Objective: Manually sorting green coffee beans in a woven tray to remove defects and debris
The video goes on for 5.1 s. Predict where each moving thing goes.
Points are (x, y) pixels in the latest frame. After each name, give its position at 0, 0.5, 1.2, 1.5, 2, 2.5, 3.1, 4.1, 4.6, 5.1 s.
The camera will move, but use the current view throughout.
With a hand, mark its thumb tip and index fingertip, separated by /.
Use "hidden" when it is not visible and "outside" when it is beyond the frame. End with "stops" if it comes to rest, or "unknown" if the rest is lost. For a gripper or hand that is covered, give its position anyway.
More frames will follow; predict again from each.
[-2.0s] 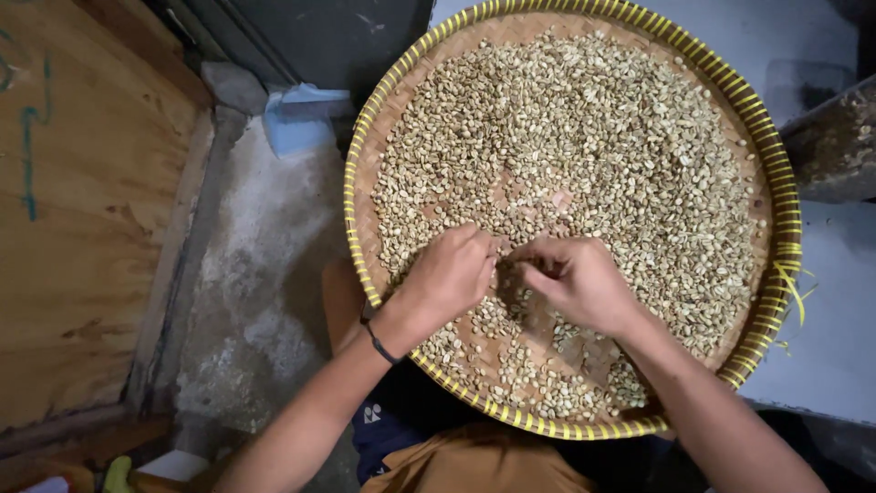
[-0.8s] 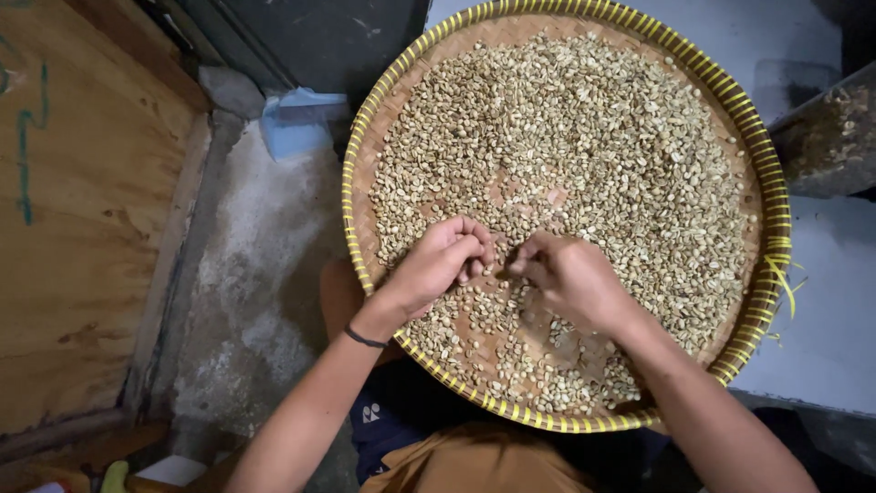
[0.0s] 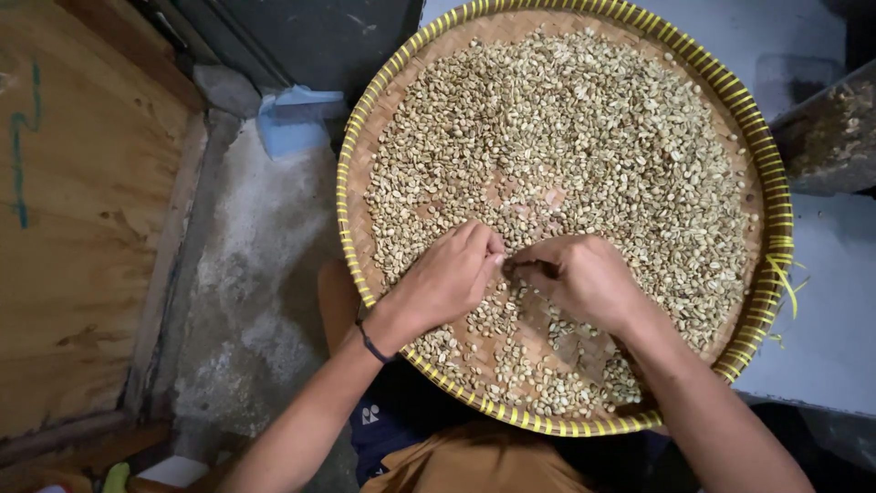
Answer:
handful of defective coffee beans: hidden (450, 247) hidden hidden hidden hidden hidden hidden hidden (438, 264)
left hand: (497, 262)/(493, 257) (467, 227)/(471, 230) (465, 260)/(470, 258) (458, 260)/(473, 255) (465, 260)/(460, 263) (444, 233)/(452, 230) (439, 293)/(435, 293) (449, 286)/(456, 284) (456, 276)/(452, 276) (460, 241)/(466, 245)
right hand: (524, 281)/(513, 264) (550, 255)/(535, 258) (505, 260)/(493, 246) (506, 263)/(504, 248) (534, 245)/(533, 238) (471, 301)/(459, 289) (493, 274)/(486, 270) (522, 306)/(517, 290) (492, 317)/(478, 322) (488, 317)/(486, 311)

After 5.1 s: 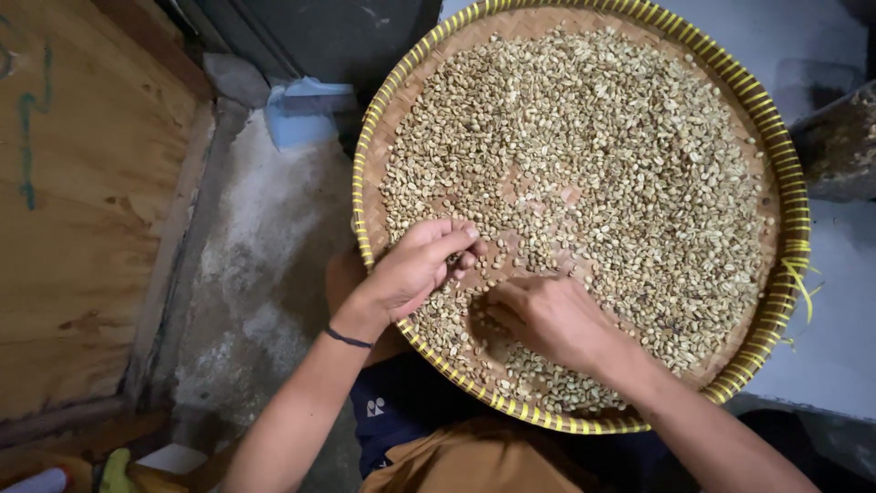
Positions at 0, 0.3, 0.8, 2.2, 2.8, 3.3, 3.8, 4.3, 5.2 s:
handful of defective coffee beans: (453, 259) (462, 253) hidden hidden (448, 218) hidden hidden hidden (463, 225)
left hand: (476, 236)/(482, 240) (480, 234)/(491, 234) (487, 236)/(504, 211) (469, 238)/(472, 236) (453, 191)/(463, 200) (483, 220)/(490, 215) (483, 215)/(492, 211) (494, 240)/(506, 234) (467, 194)/(482, 208)
right hand: (500, 313)/(498, 307) (558, 286)/(550, 282) (542, 247)/(529, 220) (513, 220)/(506, 209) (539, 202)/(528, 209) (539, 207)/(518, 217) (525, 248)/(519, 243) (542, 237)/(546, 229) (553, 208)/(542, 214)

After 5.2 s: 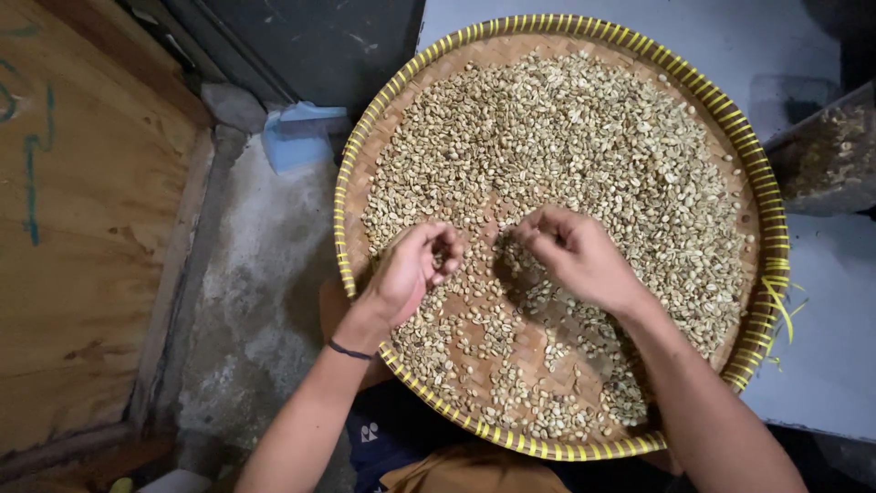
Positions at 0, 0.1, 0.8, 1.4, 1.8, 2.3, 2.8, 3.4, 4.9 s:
handful of defective coffee beans: (439, 255) (441, 255) (450, 260) (458, 263) (454, 282) (450, 307) hidden hidden hidden
left hand: (443, 224)/(458, 237) (442, 227)/(450, 243) (490, 271)/(492, 270) (470, 236)/(476, 248) (472, 273)/(479, 274) (473, 308)/(480, 306) (488, 317)/(502, 313) (526, 322)/(517, 320) (584, 303)/(572, 304)
right hand: (527, 235)/(518, 241) (517, 259)/(511, 262) (561, 221)/(562, 231) (522, 323)/(519, 335) (499, 345)/(488, 338) (488, 366)/(492, 345) (573, 299)/(568, 297) (612, 273)/(613, 299) (609, 341)/(598, 329)

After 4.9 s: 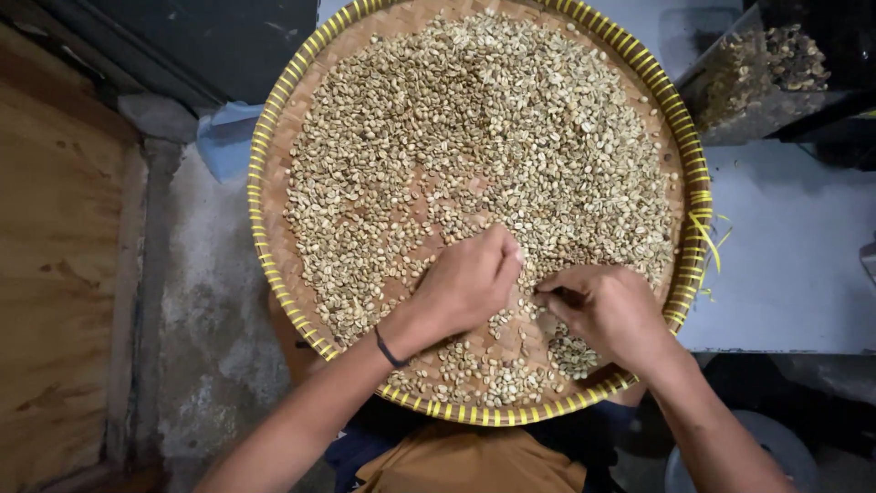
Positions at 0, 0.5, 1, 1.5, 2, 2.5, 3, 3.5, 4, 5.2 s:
handful of defective coffee beans: hidden (490, 267) (484, 255) (514, 212) hidden hidden hidden hidden hidden hidden
pile of green coffee beans: (478, 174) (478, 174) (478, 174) (478, 174) (478, 174) (478, 174) (478, 174) (503, 181) (517, 184) (510, 181)
left hand: (518, 264)/(508, 268) (481, 224)/(503, 232) (489, 208)/(503, 214) (469, 174)/(534, 174) (618, 240)/(588, 164) (538, 322)/(525, 276) (553, 303)/(550, 254) (520, 282)/(544, 235) (475, 234)/(455, 170) (492, 266)/(502, 234)
right hand: (547, 299)/(536, 288) (547, 248)/(537, 261) (517, 249)/(476, 256) (555, 189)/(524, 149) (547, 187)/(477, 184) (679, 103)/(669, 138) (739, 48)/(720, 31) (616, 226)/(660, 179) (449, 239)/(479, 165) (579, 245)/(570, 235)

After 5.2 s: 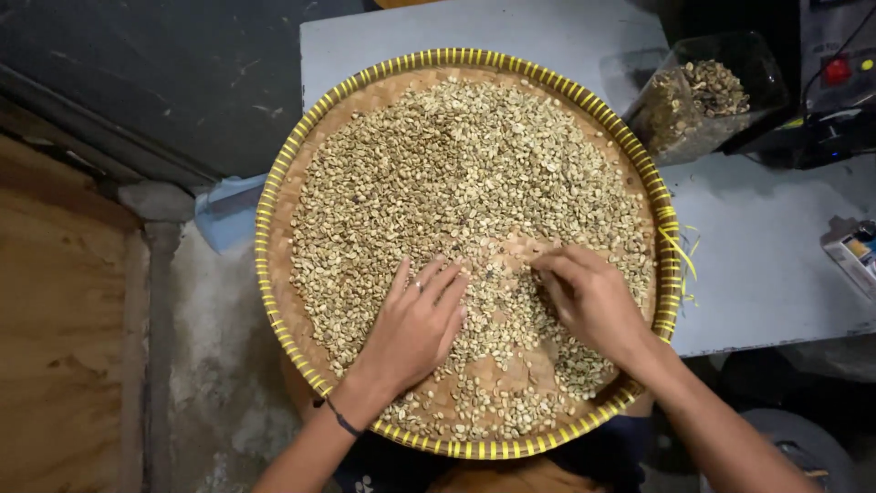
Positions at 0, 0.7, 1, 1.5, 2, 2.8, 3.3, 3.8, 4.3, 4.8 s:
left hand: (465, 312)/(471, 280) (481, 290)/(485, 280) (472, 288)/(480, 280) (479, 283)/(482, 278) (480, 281)/(477, 274) (475, 272)/(484, 266) (463, 252)/(471, 236) (447, 254)/(449, 253) (456, 237)/(464, 234) (461, 235)/(455, 240)
right hand: (543, 280)/(533, 272) (514, 284)/(509, 274) (504, 285)/(497, 278) (502, 292)/(506, 282) (522, 309)/(516, 298) (503, 259)/(499, 250) (509, 247)/(510, 245) (495, 241)/(483, 232) (506, 241)/(502, 232) (521, 223)/(513, 214)

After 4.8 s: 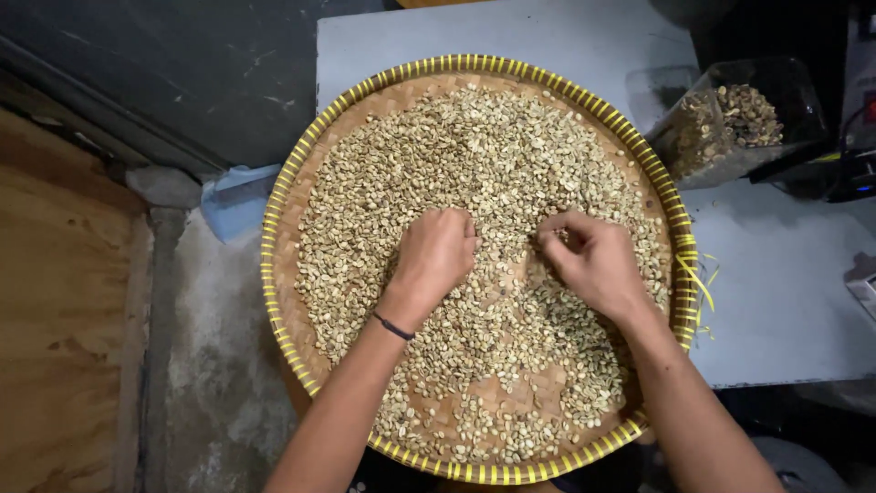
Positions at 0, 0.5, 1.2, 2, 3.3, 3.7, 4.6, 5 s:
left hand: (472, 249)/(465, 254) (453, 220)/(456, 233) (455, 263)/(465, 255) (480, 256)/(485, 255) (474, 259)/(475, 254) (466, 234)/(471, 242) (447, 254)/(462, 248) (426, 279)/(439, 273)
right hand: (536, 245)/(529, 235) (509, 266)/(506, 260) (502, 276)/(484, 260) (524, 248)/(518, 241) (532, 246)/(530, 246) (513, 293)/(505, 299) (537, 256)/(517, 259) (512, 261)/(502, 253)

